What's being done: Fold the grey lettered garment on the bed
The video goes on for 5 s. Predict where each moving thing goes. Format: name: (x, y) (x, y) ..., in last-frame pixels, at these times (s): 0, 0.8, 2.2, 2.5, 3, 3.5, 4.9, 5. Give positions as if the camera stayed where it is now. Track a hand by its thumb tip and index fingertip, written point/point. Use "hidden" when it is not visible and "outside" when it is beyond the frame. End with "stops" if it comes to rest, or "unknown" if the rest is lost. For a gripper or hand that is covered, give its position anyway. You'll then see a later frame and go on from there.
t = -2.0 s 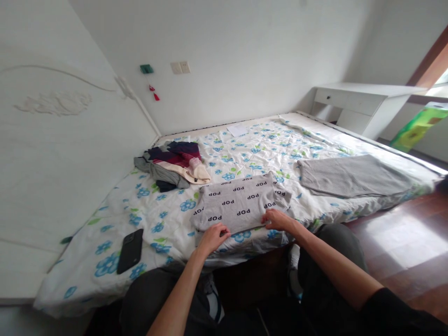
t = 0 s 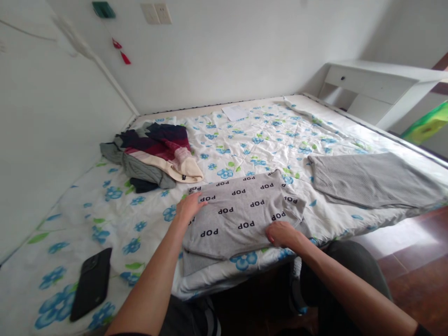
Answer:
left hand: (207, 203)/(204, 194) (209, 208)/(207, 193) (210, 207)/(204, 193) (209, 207)/(203, 193) (209, 207)/(203, 193) (209, 207)/(203, 193) (213, 209)/(211, 192) (213, 209)/(211, 191)
right hand: (276, 240)/(272, 243) (209, 200)/(209, 187) (282, 177)/(274, 173) (280, 175)/(274, 172) unknown

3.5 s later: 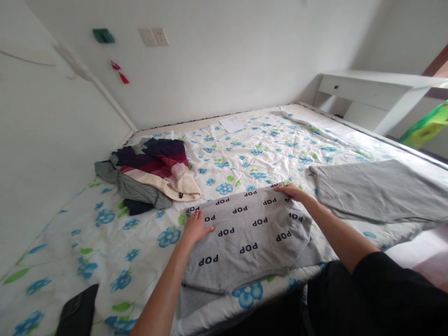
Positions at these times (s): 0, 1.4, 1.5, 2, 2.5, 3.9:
left hand: (210, 227)/(203, 211) (214, 230)/(211, 209) (214, 230)/(211, 209) (217, 217)/(206, 208) (223, 215)/(221, 204) (211, 252)/(207, 236)
right hand: (273, 189)/(277, 190) (248, 206)/(248, 196) (259, 202)/(260, 192) (270, 195)/(272, 188) (233, 209)/(234, 199) (284, 225)/(284, 211)

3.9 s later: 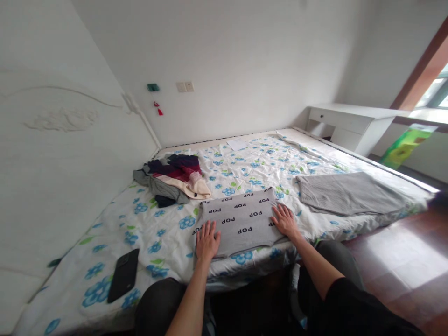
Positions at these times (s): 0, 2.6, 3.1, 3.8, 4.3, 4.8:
right hand: (272, 217)/(273, 207) (284, 207)/(289, 209) (283, 217)/(288, 216) (291, 237)/(297, 232) (293, 237)/(301, 235) unknown

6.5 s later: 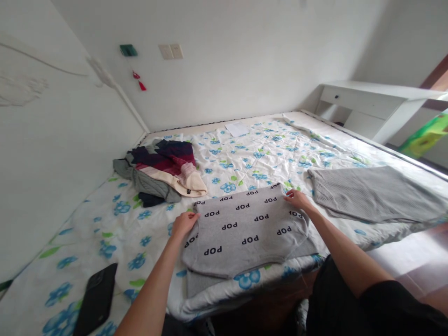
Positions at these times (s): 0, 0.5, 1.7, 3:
left hand: (199, 213)/(197, 217) (200, 211)/(199, 215) (214, 216)/(213, 207) (214, 216)/(212, 207)
right hand: (285, 197)/(287, 196) (280, 193)/(285, 197) (216, 212)/(216, 204) (277, 186)/(280, 187)

